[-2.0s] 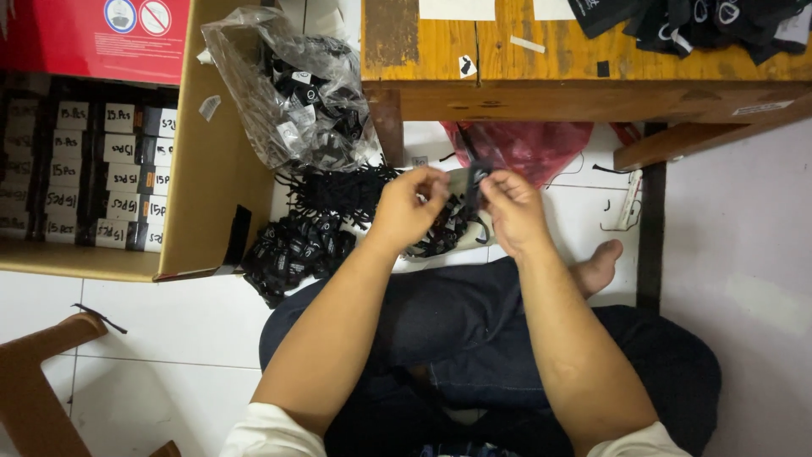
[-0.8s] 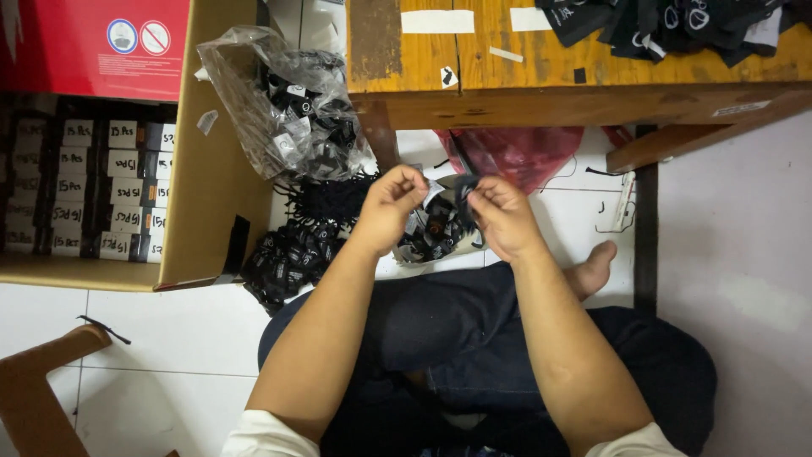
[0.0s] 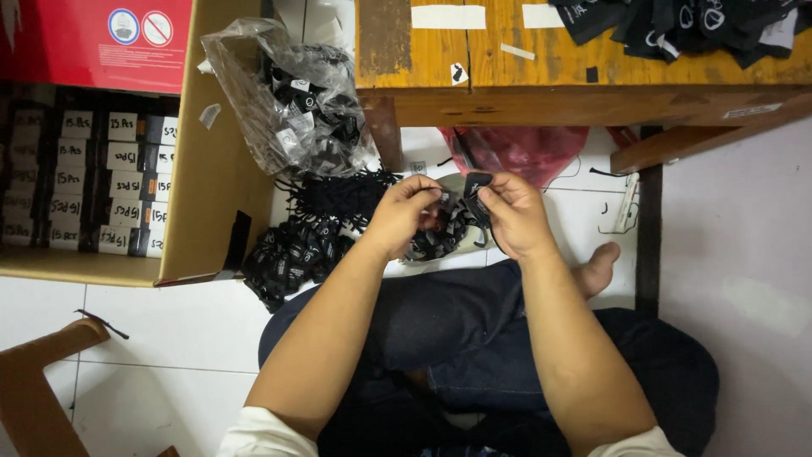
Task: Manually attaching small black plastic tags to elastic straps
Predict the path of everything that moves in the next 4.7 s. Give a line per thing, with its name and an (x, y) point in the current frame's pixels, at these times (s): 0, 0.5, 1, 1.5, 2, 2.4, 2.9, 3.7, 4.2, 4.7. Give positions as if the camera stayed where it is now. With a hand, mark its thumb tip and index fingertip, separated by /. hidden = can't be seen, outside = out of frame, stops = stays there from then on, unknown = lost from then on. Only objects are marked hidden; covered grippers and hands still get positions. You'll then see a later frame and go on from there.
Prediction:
black fabric label with white logo: (476, 194) (455, 202) (453, 200) (457, 197) (456, 199) (455, 203) (465, 196) (466, 195) (449, 208) (444, 207)
left hand: (437, 194)/(442, 193) (436, 202)/(445, 195) (439, 205)/(451, 207) (444, 211)/(449, 206) (442, 207)/(450, 200) (441, 210)/(450, 189) (411, 231)/(413, 233) (420, 210)/(431, 208) (426, 212)/(436, 211) (429, 219)/(441, 193)
right hand: (482, 191)/(482, 184) (461, 203)/(463, 194) (462, 204)/(463, 186) (465, 201)/(468, 185) (461, 205)/(465, 190) (461, 202)/(464, 192) (470, 195)/(476, 189) (470, 194)/(476, 186) (454, 214)/(457, 202) (457, 226)/(457, 217)

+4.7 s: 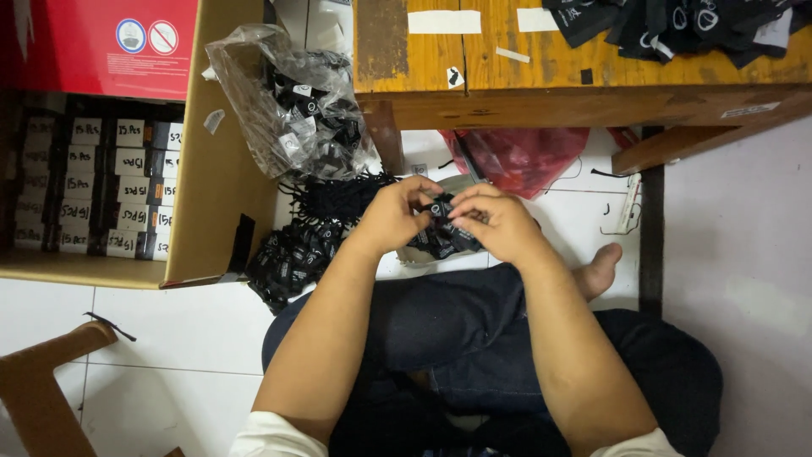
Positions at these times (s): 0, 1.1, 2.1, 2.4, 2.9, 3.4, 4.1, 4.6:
black fabric label with white logo: (443, 208) (453, 199) (453, 198) (453, 197) (455, 194) (456, 192) (465, 187) (456, 193)
left hand: (428, 220)/(439, 194) (445, 211)/(443, 178) (443, 211)/(445, 170) (442, 210)/(444, 171) (460, 217)/(440, 183) (448, 206)/(438, 184) (427, 209)/(426, 203) (446, 208)/(446, 196)
right hand: (455, 226)/(455, 217) (462, 200)/(466, 188) (462, 202)/(462, 192) (463, 201)/(463, 192) (464, 198)/(464, 189) (461, 195)/(466, 193) (469, 191)/(472, 188) (459, 198)/(464, 190)

